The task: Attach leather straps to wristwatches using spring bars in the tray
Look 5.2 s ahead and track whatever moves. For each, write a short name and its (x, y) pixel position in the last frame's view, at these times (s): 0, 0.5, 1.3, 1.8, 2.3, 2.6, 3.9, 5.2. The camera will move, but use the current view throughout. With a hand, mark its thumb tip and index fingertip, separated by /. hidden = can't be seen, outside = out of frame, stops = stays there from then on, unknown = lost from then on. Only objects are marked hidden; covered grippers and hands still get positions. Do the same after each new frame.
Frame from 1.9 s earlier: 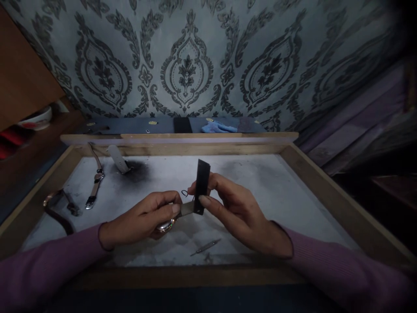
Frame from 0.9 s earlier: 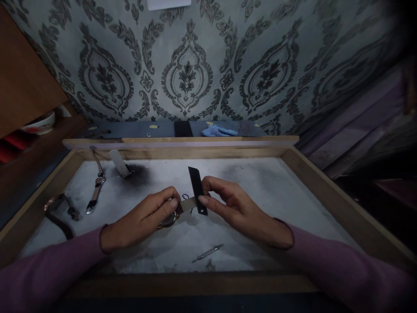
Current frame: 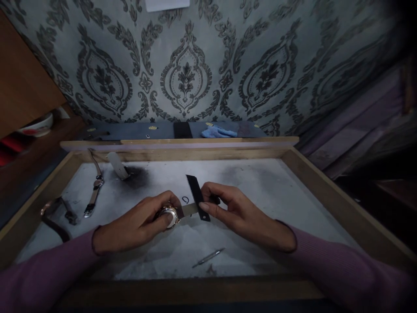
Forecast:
large rose-gold watch with brown strap: (169, 217) (169, 214) (171, 216) (215, 194) (273, 184) (272, 183) (279, 184) (272, 183)
flat dark metal ruler: (198, 198) (199, 197) (201, 205) (289, 204) (380, 207) (367, 215) (241, 215) (241, 215)
watch with wide silver band: (119, 167) (119, 167) (119, 167) (119, 167) (119, 167) (119, 167) (119, 167) (131, 174)
left hand: (178, 214)/(179, 218) (178, 211)/(179, 215) (171, 224)/(175, 215) (216, 195)/(222, 192) (278, 184)/(275, 180) (283, 177)/(281, 171) (189, 262)/(188, 271) (134, 194)/(146, 189)
right hand: (198, 203)/(211, 210) (199, 202)/(211, 209) (199, 211)/(208, 213) (259, 207)/(274, 213) (323, 210)/(335, 219) (323, 217)/(333, 223) (276, 187)/(271, 187) (202, 202)/(198, 205)

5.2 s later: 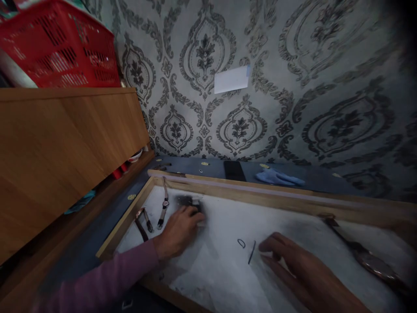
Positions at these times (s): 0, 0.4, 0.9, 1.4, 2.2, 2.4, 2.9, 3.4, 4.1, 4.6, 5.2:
small silver watch with black strap: (166, 203) (166, 203) (168, 201) (185, 208) (233, 228) (231, 232) (233, 233) (236, 229) (246, 243) (243, 241) (248, 242)
thin metal spring bar tool: outside outside outside outside outside outside (259, 277) (268, 247) (253, 244) (257, 242) (259, 241)
left hand: (195, 223)/(204, 221) (189, 218)/(200, 210) (168, 204)/(166, 198) unknown
right hand: (264, 254)/(259, 257) (243, 258)/(236, 263) (247, 262)/(241, 268) (317, 274)/(309, 271) (281, 252)/(274, 253) (272, 309)/(268, 293) (281, 287)/(277, 293) (277, 252)/(282, 258) (253, 249)/(249, 247) (259, 248)/(261, 253) (262, 246)/(267, 255)

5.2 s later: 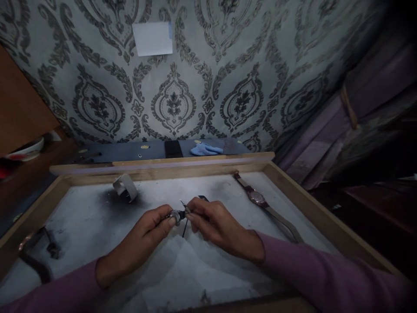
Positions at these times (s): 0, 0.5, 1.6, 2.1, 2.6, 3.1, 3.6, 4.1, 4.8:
small silver watch with black strap: (175, 217) (175, 218) (178, 210) (180, 204) (172, 205) (178, 211) (179, 229) (175, 227) (172, 227)
thin metal spring bar tool: (188, 210) (188, 209) (190, 203) (194, 202) (197, 195) (194, 201) (186, 215) (189, 207) (183, 212)
left hand: (180, 218)/(175, 230) (180, 221)/(179, 232) (167, 210)/(176, 207) (165, 210)/(172, 202) (167, 201)/(168, 205) (170, 211)/(174, 209) (186, 234)/(179, 240) (186, 231)/(176, 240) (183, 235)/(177, 241)
right hand: (187, 215)/(191, 222) (189, 214)/(190, 218) (190, 208)/(194, 213) (190, 206)/(195, 211) (194, 198)/(194, 205) (191, 203)/(197, 215) (189, 216)/(196, 224) (187, 209)/(197, 223) (185, 213)/(188, 225)

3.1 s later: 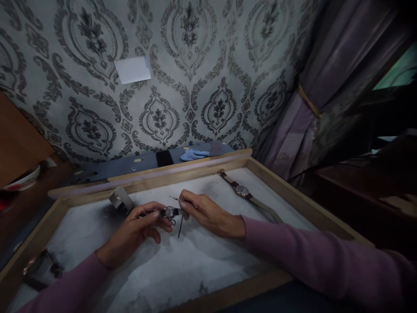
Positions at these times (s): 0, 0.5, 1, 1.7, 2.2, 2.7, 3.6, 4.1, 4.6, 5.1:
small silver watch with black strap: (169, 212) (171, 228) (167, 226) (165, 227) (163, 223) (164, 221) (165, 227) (164, 224) stops
thin metal spring bar tool: (179, 200) (176, 213) (178, 206) (174, 211) (174, 211) (176, 206) (175, 216) stops
left hand: (162, 212)/(166, 211) (176, 230)/(173, 239) (176, 227)/(171, 239) (174, 231)/(171, 239) (169, 227)/(169, 234) (166, 226)/(166, 233) (171, 231)/(172, 232) (168, 226)/(169, 232) stops
right hand: (179, 203)/(186, 213) (179, 215)/(186, 221) (176, 209)/(187, 220) (175, 213)/(179, 223) (176, 214)/(176, 220) (175, 210)/(176, 214) (176, 217)/(171, 219) (178, 216)/(173, 223) (176, 220)/(176, 231) (177, 217)/(178, 226)

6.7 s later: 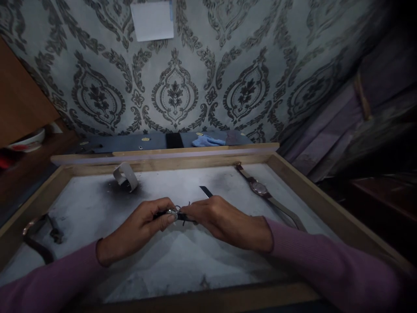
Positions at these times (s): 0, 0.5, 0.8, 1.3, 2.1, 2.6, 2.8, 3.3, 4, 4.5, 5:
right hand: (190, 215)/(184, 227) (193, 216)/(183, 224) (190, 214)/(183, 226) (186, 211)/(181, 226) (184, 213)/(183, 229) (184, 214)/(191, 234) (186, 215)/(191, 234) (187, 214)/(185, 232) (186, 217)/(191, 236) (186, 218)/(183, 235) (186, 222)/(199, 243)

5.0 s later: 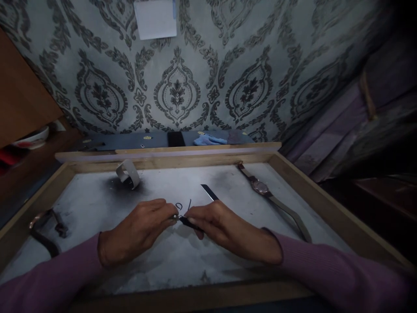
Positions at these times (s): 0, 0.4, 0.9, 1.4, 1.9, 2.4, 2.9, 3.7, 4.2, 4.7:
small silver watch with black strap: (175, 217) (177, 221) (177, 226) (175, 225) (176, 225) (175, 220) (175, 216) stops
thin metal spring bar tool: (186, 217) (187, 221) (189, 226) (187, 226) (186, 226) (186, 219) (187, 217) (186, 214) (192, 205) (190, 205)
left hand: (175, 216)/(176, 225) (174, 219)/(174, 231) (183, 227)/(182, 238) (183, 227)/(176, 236) (183, 226)/(175, 234) (182, 220)/(178, 229) (180, 216)/(176, 226) (181, 215)/(177, 224) stops
right hand: (188, 219)/(201, 239) (188, 222)/(206, 241) (193, 228)/(207, 243) (193, 228)/(206, 241) (198, 228)/(202, 244) (191, 222)/(195, 237) (188, 218)/(198, 236) (189, 214)/(193, 225) (191, 204)/(204, 218) (190, 205)/(199, 218)

